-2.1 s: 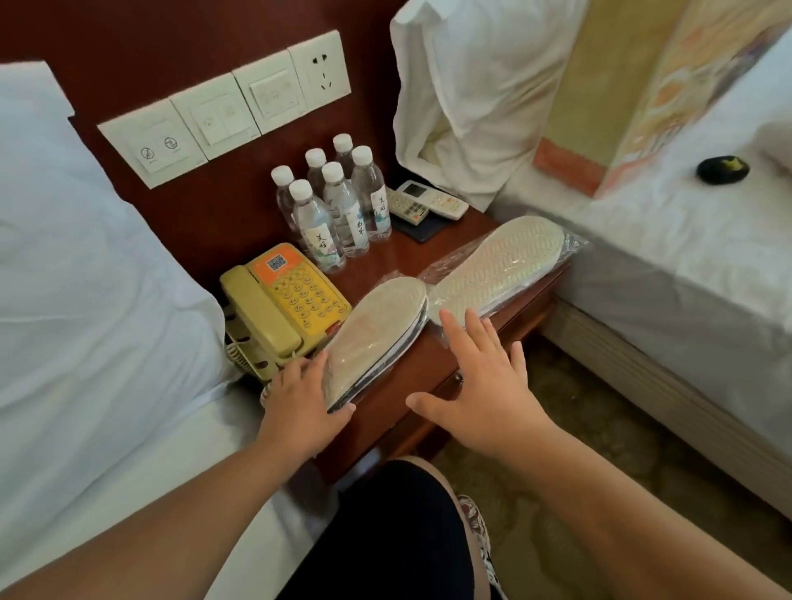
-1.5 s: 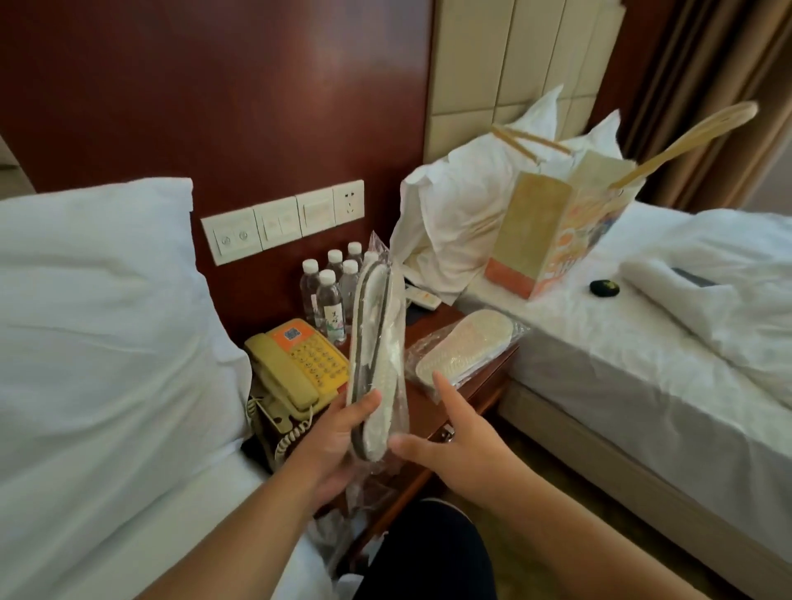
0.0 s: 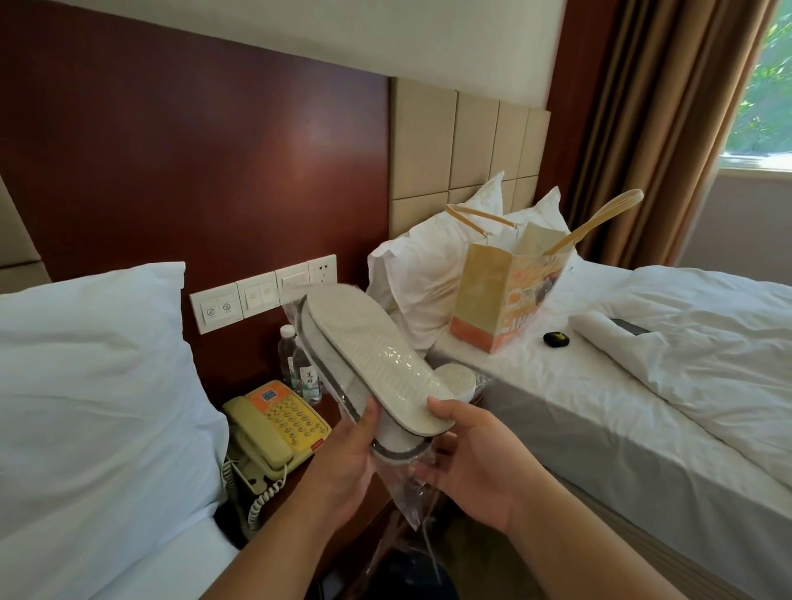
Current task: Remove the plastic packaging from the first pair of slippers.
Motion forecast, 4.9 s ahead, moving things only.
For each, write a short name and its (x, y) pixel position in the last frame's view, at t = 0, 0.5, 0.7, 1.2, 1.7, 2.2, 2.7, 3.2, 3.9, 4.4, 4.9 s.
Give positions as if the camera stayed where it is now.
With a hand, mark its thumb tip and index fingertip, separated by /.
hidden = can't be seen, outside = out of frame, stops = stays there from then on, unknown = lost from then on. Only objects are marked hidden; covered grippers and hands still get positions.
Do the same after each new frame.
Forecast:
white slipper with dark trim: (375, 356) (369, 367) (345, 381) (340, 399) (357, 406) (373, 415) (392, 428) (384, 425) (383, 437) (392, 440) (408, 442)
white slipper with dark trim: (350, 390) (360, 383) (364, 380) (373, 373) hidden hidden hidden hidden hidden hidden hidden
clear plastic wrapper: (371, 390) (378, 394) (347, 394) (344, 402) (356, 421) (345, 415) (329, 419) (309, 397) (285, 383) (289, 383) (328, 419)
left hand: (376, 395)/(397, 387) (341, 385)/(358, 385) (332, 373)/(354, 380) (329, 380)/(347, 380) (302, 373)/(311, 373) (297, 373)/(302, 376) (303, 391)/(300, 409) (308, 373)/(314, 377) (306, 389)/(326, 399) (299, 383)/(319, 393) (321, 408)/(334, 414)
right hand: (421, 408)/(407, 401) (413, 411)/(406, 395) (402, 404)/(397, 394) (387, 436)/(381, 428) (413, 427)/(407, 427) (422, 446)/(425, 427) (432, 452)/(431, 429) (431, 461)/(424, 428) (422, 466)/(416, 430) (436, 462)/(429, 430) (449, 462)/(442, 433)

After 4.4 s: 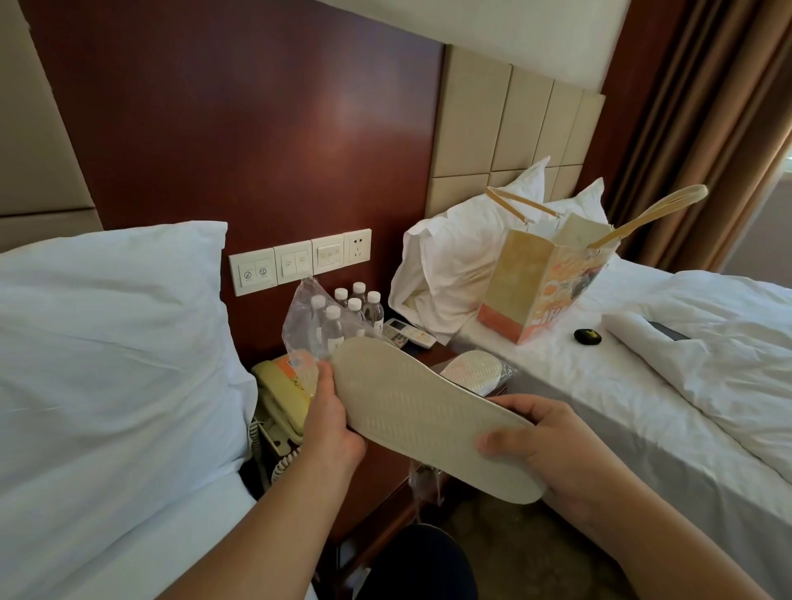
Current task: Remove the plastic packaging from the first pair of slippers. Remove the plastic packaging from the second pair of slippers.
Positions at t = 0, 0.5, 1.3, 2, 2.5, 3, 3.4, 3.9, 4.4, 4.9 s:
white slipper with dark trim: (433, 419) (446, 422) (460, 402) (432, 394) (417, 392) (366, 373) (338, 401) stops
white slipper with dark trim: hidden hidden (450, 422) (371, 403) (330, 411) (337, 406) (379, 413) stops
all-white slipper with logo: (470, 375) (470, 375) (470, 375) (470, 375) (470, 375) (470, 375) (470, 375) (470, 375) (470, 375) (460, 389)
clear plastic wrapper: (322, 353) (356, 391) (330, 408) (373, 410) stops
clear plastic wrapper: (474, 376) (474, 376) (474, 376) (474, 376) (474, 376) (474, 376) (474, 376) (474, 376) (474, 376) (455, 391)
left hand: (337, 353)/(355, 365) (356, 380)/(366, 388) (347, 408)/(305, 411) (404, 438)/(396, 426) (334, 436)/(318, 454) (334, 420)/(318, 446) (325, 398)/(322, 407) (350, 417)/(350, 418) (361, 419)/(361, 420) (375, 422)/(378, 421)
right hand: (477, 446)/(472, 414) (487, 448)/(482, 418) (488, 424)/(490, 408) (454, 409)/(444, 417) (436, 433)/(437, 406) (394, 415)/(384, 383) (338, 466)/(335, 423) (404, 416)/(406, 399) (433, 395)/(478, 417) (452, 432)/(459, 437)

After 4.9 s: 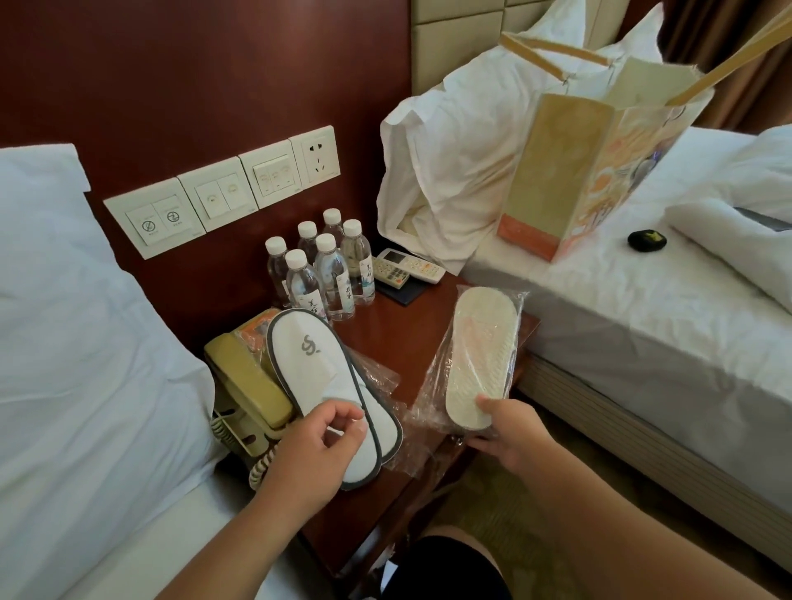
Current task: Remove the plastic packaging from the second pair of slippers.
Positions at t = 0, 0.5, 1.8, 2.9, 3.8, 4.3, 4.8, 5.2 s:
all-white slipper with logo: hidden (559, 280) (399, 388) (501, 446) (443, 421) hidden hidden hidden
clear plastic wrapper: (474, 364) (525, 297) (430, 386) (536, 475) (511, 458) (483, 437) (525, 455) (447, 428)
left hand: (362, 421)/(365, 421) (490, 414)/(452, 353) (483, 419)/(506, 395) (576, 506)/(554, 437) (524, 464)/(535, 424) (545, 486)/(538, 410) (455, 423)/(447, 373) (365, 368)/(373, 358)
right hand: (474, 401)/(483, 401) (511, 365)/(542, 340) outside/(708, 586) outside/(761, 599) outside (693, 542)/(671, 475) (678, 569)/(659, 495) (719, 595)/(689, 514)

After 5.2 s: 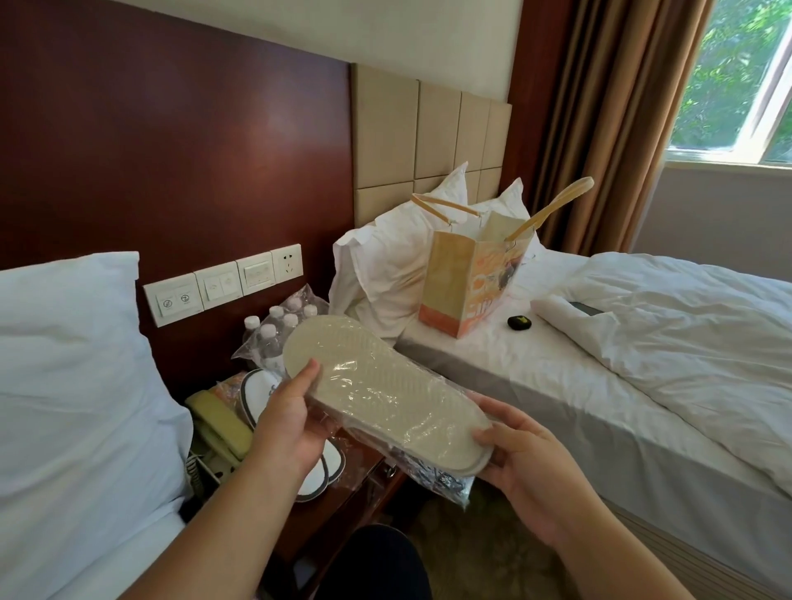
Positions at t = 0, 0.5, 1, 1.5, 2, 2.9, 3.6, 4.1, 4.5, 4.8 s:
all-white slipper with logo: (387, 393) (404, 410) (406, 426) (424, 434) (436, 435) (456, 450) (486, 424) (455, 405) (419, 390) (416, 382)
all-white slipper with logo: hidden hidden hidden hidden hidden (444, 472) (474, 440) (440, 420) (393, 393) (390, 391)
clear plastic wrapper: (365, 393) (355, 394) (341, 389) (315, 378) (303, 368) (353, 372) (392, 388) (394, 378) (369, 364) (369, 364)
left hand: (324, 359)/(327, 362) (316, 358)/(322, 360) (341, 369)/(347, 372) (313, 361)/(319, 375) (350, 376)/(360, 384) (376, 401)/(379, 403) (395, 413)/(378, 412) (402, 386)/(390, 380) (415, 415)/(412, 392) (409, 416)/(405, 388)
right hand: (474, 437)/(463, 406) (470, 450)/(464, 407) (466, 462)/(466, 426) (473, 447)/(482, 424) (480, 446)/(495, 429) (491, 462)/(503, 447) (517, 434)/(516, 431) (483, 419)/(482, 416) (447, 417)/(450, 402) (401, 421)/(423, 383)

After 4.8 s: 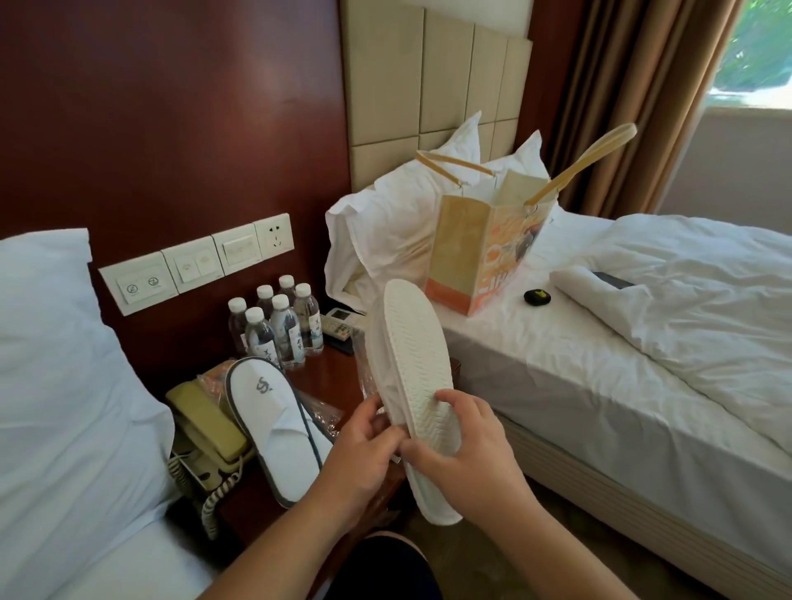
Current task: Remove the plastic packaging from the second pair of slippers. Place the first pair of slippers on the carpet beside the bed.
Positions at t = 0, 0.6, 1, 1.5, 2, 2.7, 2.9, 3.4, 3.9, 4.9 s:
all-white slipper with logo: (421, 390) (419, 375) (471, 371) (497, 380) (478, 369) (465, 391) (477, 389) (478, 382) (501, 366) (530, 342)
all-white slipper with logo: (390, 396) (379, 397) (375, 392) (384, 385) (410, 383) (415, 407) (422, 402) (416, 391) (434, 402) (401, 340)
left hand: (412, 428)/(408, 392) (376, 423)/(375, 384) (346, 418)/(355, 378) (348, 420)/(365, 375) (417, 383)/(438, 386) (427, 376)/(420, 337) (432, 366)/(420, 305) (412, 342)/(432, 329) (441, 382)/(454, 321) (406, 395)/(408, 393)
right hand: (403, 441)/(430, 388) (421, 446)/(423, 385) (484, 433)/(475, 390) (494, 436)/(495, 398) (476, 407)/(447, 386) (455, 385)/(443, 384) (477, 343)/(461, 314) (472, 353)/(445, 328) (494, 340)/(455, 325) (517, 404)/(502, 386)

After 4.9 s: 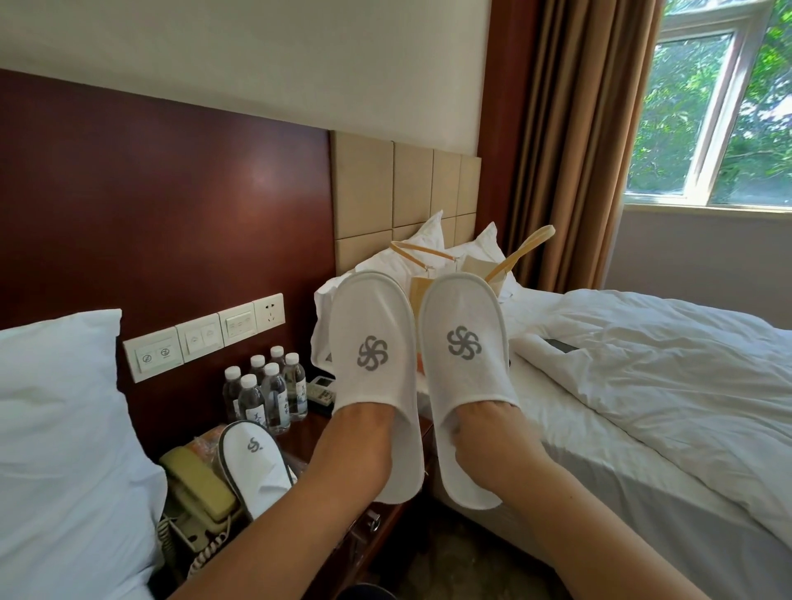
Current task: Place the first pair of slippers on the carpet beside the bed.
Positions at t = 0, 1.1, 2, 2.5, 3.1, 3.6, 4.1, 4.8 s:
all-white slipper with logo: (468, 386) (480, 414) (487, 382) (447, 399) (442, 405) (464, 412) (537, 450) (718, 552)
all-white slipper with logo: (375, 386) (398, 419) (471, 458) (450, 492) (455, 491) (484, 493) (555, 555) outside
left hand: (379, 427)/(380, 427) (399, 447)/(406, 443) (383, 373)/(375, 357) (332, 393)/(355, 404) (350, 431)/(371, 445) (389, 430)/(409, 454) (439, 461)/(465, 482) (620, 581)/outside
right hand: (460, 432)/(452, 421) (443, 449)/(451, 429) (486, 432)/(472, 431) (457, 448)/(453, 454) (470, 434)/(449, 448) (483, 449)/(481, 452) (536, 479)/(548, 493) (763, 583)/outside

